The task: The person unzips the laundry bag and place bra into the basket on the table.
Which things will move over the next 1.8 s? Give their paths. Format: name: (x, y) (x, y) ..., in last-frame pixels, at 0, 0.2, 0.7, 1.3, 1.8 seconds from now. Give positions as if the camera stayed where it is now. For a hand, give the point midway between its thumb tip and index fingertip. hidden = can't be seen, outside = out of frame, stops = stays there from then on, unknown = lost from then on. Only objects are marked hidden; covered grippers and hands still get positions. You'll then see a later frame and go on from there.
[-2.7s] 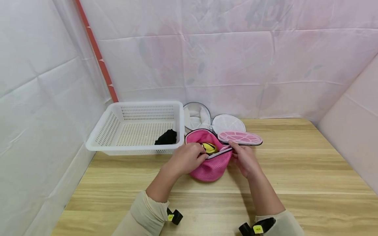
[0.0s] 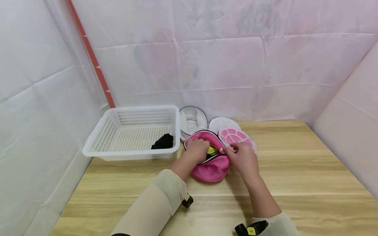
yellow bra with black straps: (211, 151) (211, 151) (211, 149) (208, 135) (196, 120)
left hand: (211, 152) (212, 151) (212, 147) (216, 139) (204, 120)

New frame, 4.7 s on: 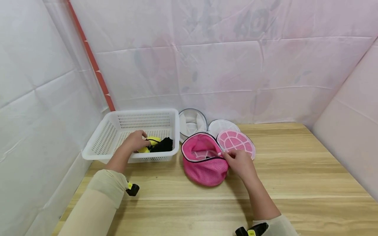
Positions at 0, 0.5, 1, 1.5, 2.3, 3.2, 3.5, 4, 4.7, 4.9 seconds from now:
rolled black bra: hidden hidden hidden hidden hidden (217, 162) (216, 160) (212, 150) (206, 125) (193, 118)
left hand: (152, 141) (154, 141) (159, 132) (190, 133) (215, 163) (222, 166) (220, 164) (218, 152) (213, 125) (200, 118)
right hand: (230, 157) (230, 157) (230, 156) (233, 155) (238, 158) (234, 161) (233, 162) (234, 161) (235, 155) (234, 154)

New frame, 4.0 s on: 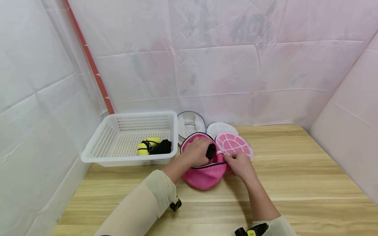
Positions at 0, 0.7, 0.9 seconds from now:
rolled black bra: (210, 151) (204, 127) (191, 120)
left hand: (217, 154) (211, 127) (197, 120)

